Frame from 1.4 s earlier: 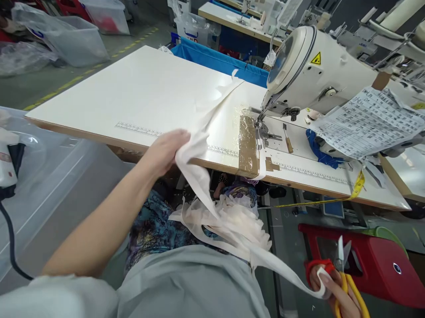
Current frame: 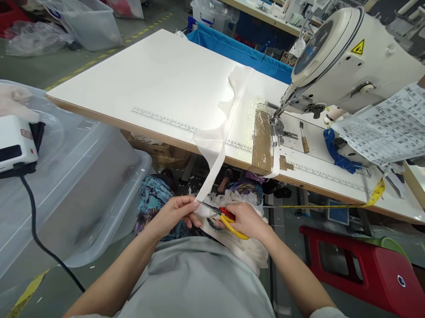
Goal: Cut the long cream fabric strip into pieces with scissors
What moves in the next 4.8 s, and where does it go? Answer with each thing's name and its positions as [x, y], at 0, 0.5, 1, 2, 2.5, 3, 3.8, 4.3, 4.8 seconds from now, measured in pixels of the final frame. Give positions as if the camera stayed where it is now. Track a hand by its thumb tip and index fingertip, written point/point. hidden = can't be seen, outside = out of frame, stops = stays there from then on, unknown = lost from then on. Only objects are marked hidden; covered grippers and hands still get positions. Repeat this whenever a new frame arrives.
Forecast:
yellow and red handled scissors: [224, 218] [226, 217] [243, 227] [225, 225] [222, 228] [221, 226] [224, 219] [279, 248] [317, 270]
long cream fabric strip: [218, 141] [220, 132] [208, 138] [180, 131] [180, 132] [179, 132] [182, 127] [192, 115] [213, 138]
left hand: [203, 202]/[200, 212] [198, 192]/[196, 188] [183, 179]/[182, 182] [203, 210]/[198, 219] [200, 209]/[196, 220] [202, 211]/[196, 221] [215, 205]/[215, 212] [219, 84]/[215, 96] [197, 177]/[197, 181]
right hand: [212, 225]/[232, 221] [214, 220]/[234, 219] [231, 225]/[242, 229] [214, 236]/[230, 232] [211, 234]/[229, 231] [209, 235]/[227, 229] [215, 219]/[223, 220] [260, 244]/[263, 247] [307, 269]/[307, 268]

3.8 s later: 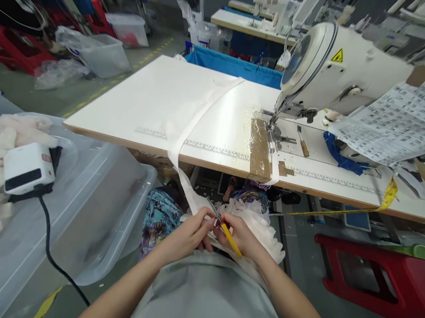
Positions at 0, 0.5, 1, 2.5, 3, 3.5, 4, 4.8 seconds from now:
yellow and red handled scissors: [225, 229] [284, 259] [331, 283] [220, 226] [217, 224] [241, 232] [231, 235] [220, 229]
long cream fabric strip: [179, 141] [190, 128] [209, 149] [209, 151] [209, 151] [212, 148] [185, 147] [184, 149]
left hand: [215, 215]/[215, 222] [213, 98]/[210, 109] [195, 188]/[196, 191] [195, 214]/[194, 224] [195, 214]/[193, 226] [201, 193]/[207, 197] [198, 217]/[197, 230] [195, 215]/[194, 224]
right hand: [216, 230]/[224, 231] [264, 255]/[268, 259] [319, 282]/[321, 281] [208, 235]/[229, 227] [205, 234]/[224, 226] [227, 235]/[239, 236] [218, 242]/[230, 242] [209, 239]/[225, 235]

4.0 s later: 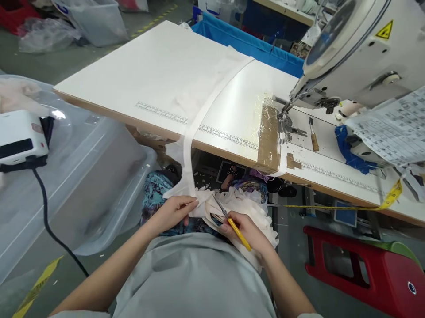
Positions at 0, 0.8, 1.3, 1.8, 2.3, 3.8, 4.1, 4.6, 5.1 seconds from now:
yellow and red handled scissors: [231, 223] [222, 217] [221, 219] [219, 219] [217, 218] hidden [301, 258] [229, 225] [223, 219]
long cream fabric strip: [190, 131] [190, 132] [188, 133] [188, 134] [189, 134] [221, 118] [220, 133] [218, 138] [216, 139]
left hand: [200, 204]/[198, 216] [198, 201]/[196, 210] [198, 202]/[194, 210] [198, 202]/[195, 211] [201, 205]/[195, 214] [217, 107]/[215, 119] [203, 199]/[200, 205] [205, 210]/[203, 217] [202, 208]/[199, 216]
right hand: [219, 229]/[230, 229] [210, 225]/[226, 223] [208, 229]/[227, 225] [207, 226]/[227, 223] [205, 227]/[225, 222] unknown

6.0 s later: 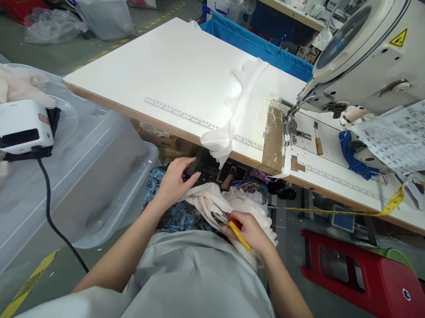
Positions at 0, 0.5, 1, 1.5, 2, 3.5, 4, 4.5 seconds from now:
yellow and red handled scissors: [232, 226] [244, 226] [230, 225] [224, 222] [223, 223] [354, 290] [247, 232] [228, 216]
long cream fabric strip: [226, 128] [197, 129] [191, 128] [191, 128] [190, 128] [214, 141] [227, 137] [223, 136]
left hand: [199, 174]/[196, 161] [173, 188]/[171, 188] [204, 207]/[201, 216] [202, 208]/[197, 216] [200, 207]/[195, 216] [209, 140]/[207, 150] [210, 202]/[207, 207] [205, 203]/[203, 210]
right hand: [220, 229]/[237, 228] [230, 228]/[239, 230] [217, 231]/[231, 232] [213, 232]/[229, 228] [208, 231]/[228, 227] [326, 276]/[330, 290] [238, 240]/[246, 241] [217, 224]/[235, 220]

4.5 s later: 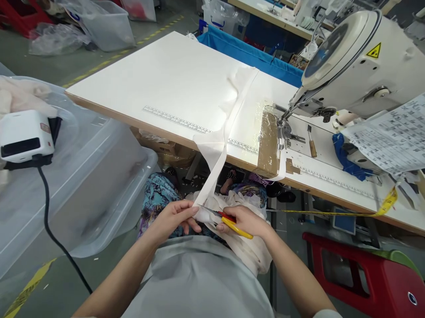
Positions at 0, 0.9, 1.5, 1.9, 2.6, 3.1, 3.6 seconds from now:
yellow and red handled scissors: [226, 220] [223, 217] [238, 234] [228, 229] [227, 225] [222, 224] [220, 225]
long cream fabric strip: [219, 141] [219, 141] [222, 132] [191, 128] [201, 134] [205, 136] [204, 136]
left hand: [203, 207]/[201, 215] [200, 204]/[199, 209] [206, 172]/[205, 175] [164, 198]/[169, 198] [203, 213]/[202, 218] [199, 209]/[197, 216] [199, 207]/[194, 215]
right hand: [215, 228]/[233, 223] [210, 225]/[230, 221] [222, 238]/[237, 238] [214, 235]/[227, 236] [215, 231]/[231, 229] [211, 235]/[228, 229] [209, 235]/[226, 231]

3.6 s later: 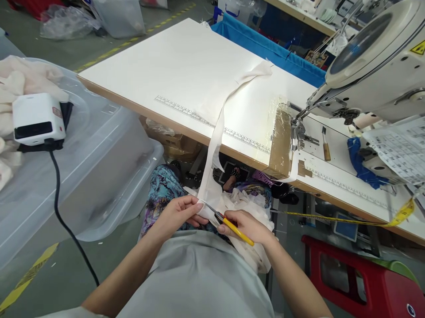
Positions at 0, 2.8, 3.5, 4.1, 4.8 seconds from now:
yellow and red handled scissors: [226, 222] [250, 227] [228, 215] [225, 215] [230, 220]
long cream fabric strip: [217, 131] [220, 132] [226, 138] [224, 135] [231, 120]
left hand: [208, 203]/[201, 211] [203, 197]/[200, 200] [204, 200]/[201, 208] [203, 201]/[200, 209] [196, 177]/[193, 163]
right hand: [215, 231]/[232, 229] [237, 235]/[234, 231] [216, 223]/[234, 219] [212, 222]/[234, 217] [216, 224]/[237, 223]

